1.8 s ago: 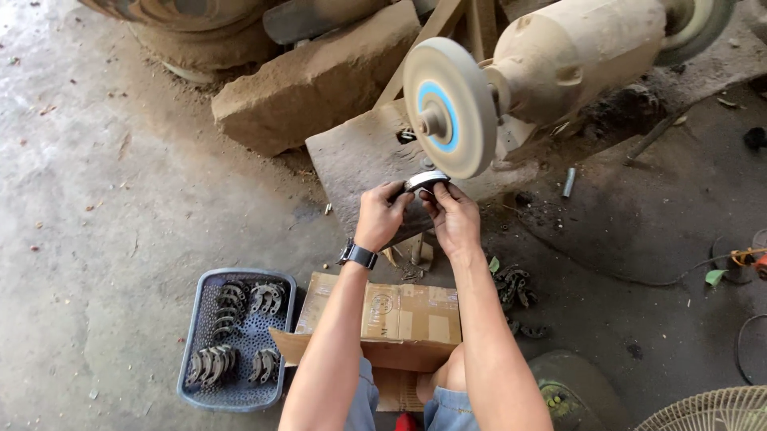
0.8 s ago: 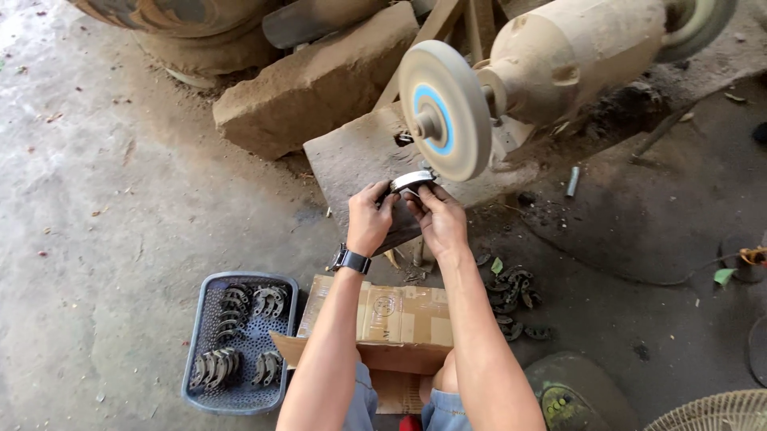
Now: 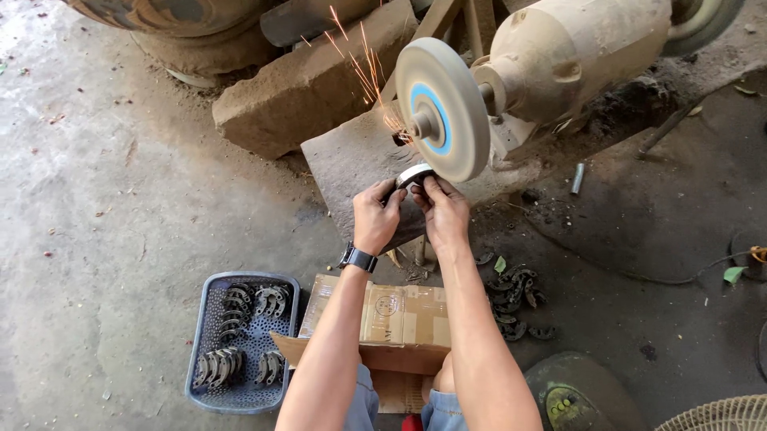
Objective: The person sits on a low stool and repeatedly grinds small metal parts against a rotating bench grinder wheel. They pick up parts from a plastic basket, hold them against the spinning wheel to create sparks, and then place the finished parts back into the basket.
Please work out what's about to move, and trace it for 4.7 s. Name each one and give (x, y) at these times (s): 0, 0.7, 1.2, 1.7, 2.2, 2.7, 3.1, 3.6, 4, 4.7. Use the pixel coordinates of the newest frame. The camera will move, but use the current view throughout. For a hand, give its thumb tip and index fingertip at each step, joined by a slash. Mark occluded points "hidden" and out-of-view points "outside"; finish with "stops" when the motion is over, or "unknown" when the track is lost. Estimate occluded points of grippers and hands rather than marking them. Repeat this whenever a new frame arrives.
curved metal brake shoe: (413, 174) (412, 178) (405, 180) (424, 184) (449, 181) (427, 181) (421, 182) (433, 176) (428, 176) (374, 202)
left hand: (402, 191)/(398, 182) (397, 196)/(394, 189) (395, 194)/(391, 183) (407, 195)/(403, 181) (436, 181)/(436, 183) (422, 193)/(424, 191) (414, 203)/(417, 203) (411, 185)/(412, 168) (409, 184)/(411, 166) (360, 232)/(355, 209)
right hand: (429, 179)/(425, 174) (427, 184)/(422, 179) (427, 185)/(424, 178) (438, 192)/(432, 187) (463, 188)/(458, 188) (446, 179)/(444, 174) (433, 181)/(428, 178) (446, 184)/(440, 179) (446, 180)/(439, 177) (390, 194)/(382, 192)

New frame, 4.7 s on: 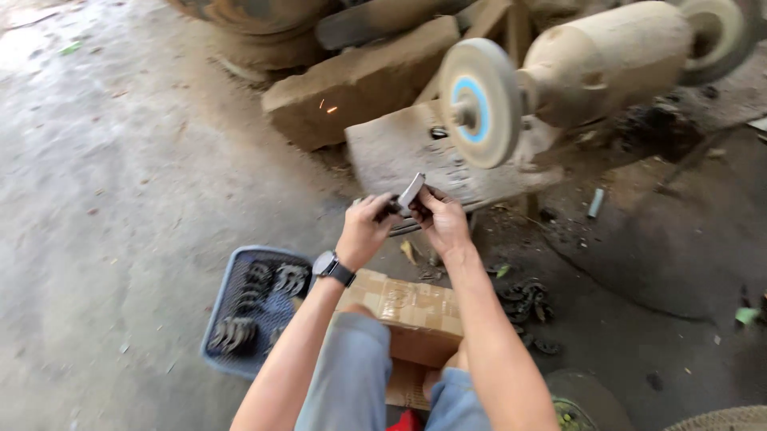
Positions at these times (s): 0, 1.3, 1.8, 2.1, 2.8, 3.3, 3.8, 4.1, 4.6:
curved metal brake shoe: (410, 193) (291, 277) hidden hidden hidden hidden hidden hidden hidden
curved metal brake shoe: hidden hidden hidden hidden hidden (541, 268) (521, 215) (476, 194) (462, 193)
left hand: (395, 216)/(393, 196) (303, 280)/(293, 277) (278, 259)/(274, 260) (372, 244)/(376, 233) (545, 278)/(541, 262) (523, 273)/(517, 262) (510, 234)/(504, 222) (462, 205)/(460, 194) (453, 198)/(448, 188)
right hand: (424, 188)/(417, 187) (264, 243)/(262, 237) (294, 241)/(294, 234) (404, 252)/(406, 240) (516, 276)/(522, 284) (526, 260)/(531, 265) (548, 200)/(530, 214) (487, 196)/(484, 191) (481, 200)/(479, 195)

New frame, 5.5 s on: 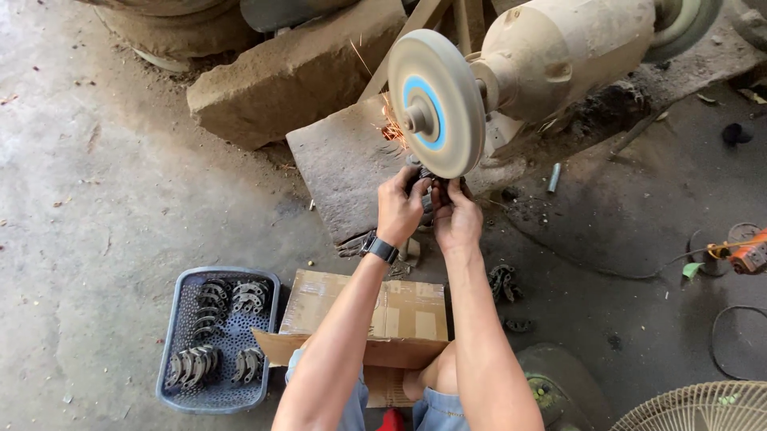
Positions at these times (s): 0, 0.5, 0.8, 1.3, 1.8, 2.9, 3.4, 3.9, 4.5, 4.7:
curved metal brake shoe: (434, 180) (433, 180) (432, 182) (428, 185) (431, 185) (428, 183) (427, 186) (416, 175) (418, 176) (424, 181)
left hand: (425, 180)/(422, 171) (426, 183)/(420, 175) (427, 183)/(422, 176) (425, 186)/(418, 178) (427, 186)/(424, 177) (419, 190)/(415, 178) (418, 186)/(412, 176) (403, 189)/(399, 180) (412, 188)/(409, 176) (423, 186)/(416, 175)
right hand: (454, 179)/(452, 170) (456, 179)/(452, 170) (457, 179)/(452, 170) (454, 179)/(451, 170) (456, 179)/(454, 171) (446, 176)/(444, 168) (447, 177)/(445, 170) (432, 177)/(429, 169) (438, 173)/(436, 165) (448, 172)/(446, 165)

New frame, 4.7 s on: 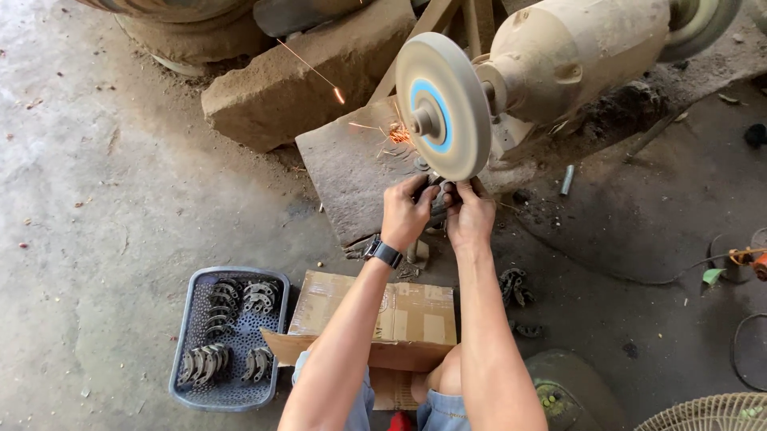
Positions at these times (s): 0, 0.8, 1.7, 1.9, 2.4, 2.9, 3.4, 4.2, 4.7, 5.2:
curved metal brake shoe: (436, 183) (429, 179) (424, 174) (416, 171) (424, 172) (427, 174) (416, 177) (421, 171) stops
left hand: (435, 188)/(429, 177) (422, 194)/(420, 186) (419, 189)/(416, 178) (400, 190)/(396, 179) (412, 193)/(408, 180) (416, 190)/(412, 176) (396, 191)/(395, 178) (409, 192)/(406, 181) (405, 189)/(402, 176) (408, 192)/(405, 182)
right hand: (461, 174)/(460, 167) (449, 177)/(447, 171) (446, 176)/(444, 168) (432, 175)/(427, 170) (441, 178)/(437, 173) (446, 179)/(441, 175) (431, 183)/(425, 180) (437, 178)/(433, 174) stops

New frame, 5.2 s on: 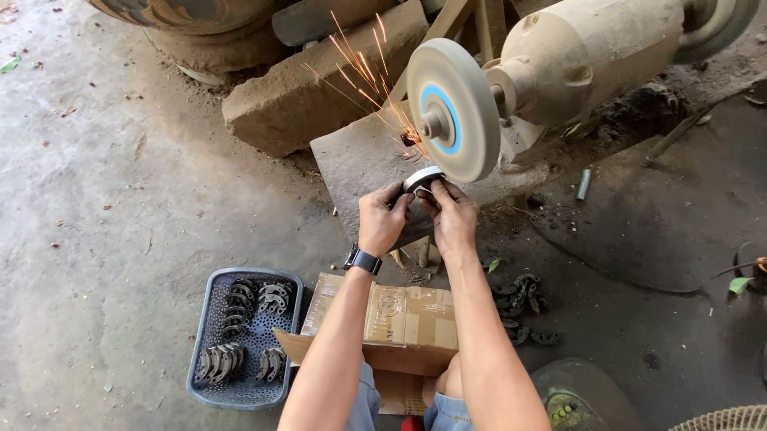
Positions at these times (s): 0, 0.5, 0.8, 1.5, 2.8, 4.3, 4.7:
curved metal brake shoe: (422, 177) (422, 177) (424, 177) (426, 179) (429, 182) (442, 182) (452, 186)
left hand: (409, 196)/(407, 186) (412, 193)/(408, 183) (413, 192)/(408, 180) (410, 197)/(409, 183) (415, 195)/(411, 181) (432, 194)/(427, 184) (447, 191)/(443, 183)
right hand: (437, 183)/(433, 180) (440, 182)/(435, 179) (441, 183)/(436, 179) (440, 186)/(436, 181) (449, 187)/(446, 180) (465, 180)/(463, 173) (477, 178)/(474, 171)

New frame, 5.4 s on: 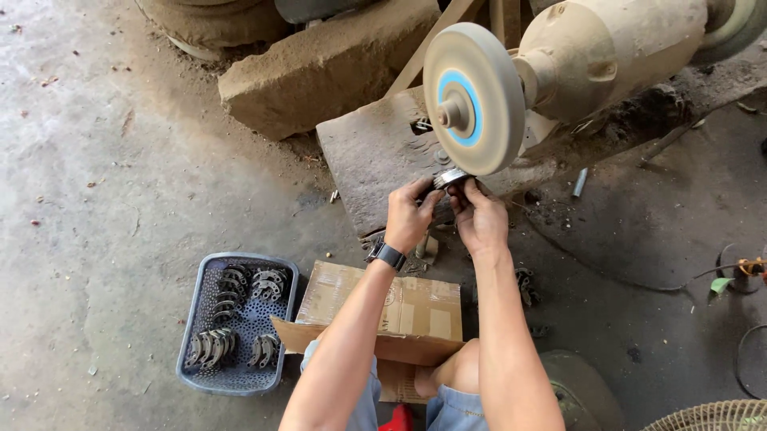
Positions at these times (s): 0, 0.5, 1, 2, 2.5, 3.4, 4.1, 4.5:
curved metal brake shoe: (449, 178) (448, 182) (452, 180) (430, 173) (429, 176) (419, 170) stops
left hand: (440, 192)/(434, 176) (446, 193)/(444, 187) (451, 192)/(452, 192) (422, 184)/(418, 172) (411, 190)/(409, 178) stops
right hand: (471, 179)/(466, 173) (471, 177)/(468, 170) (476, 172)/(471, 167) (451, 179)/(447, 172) (442, 182)/(437, 177) (436, 176)/(432, 171) stops

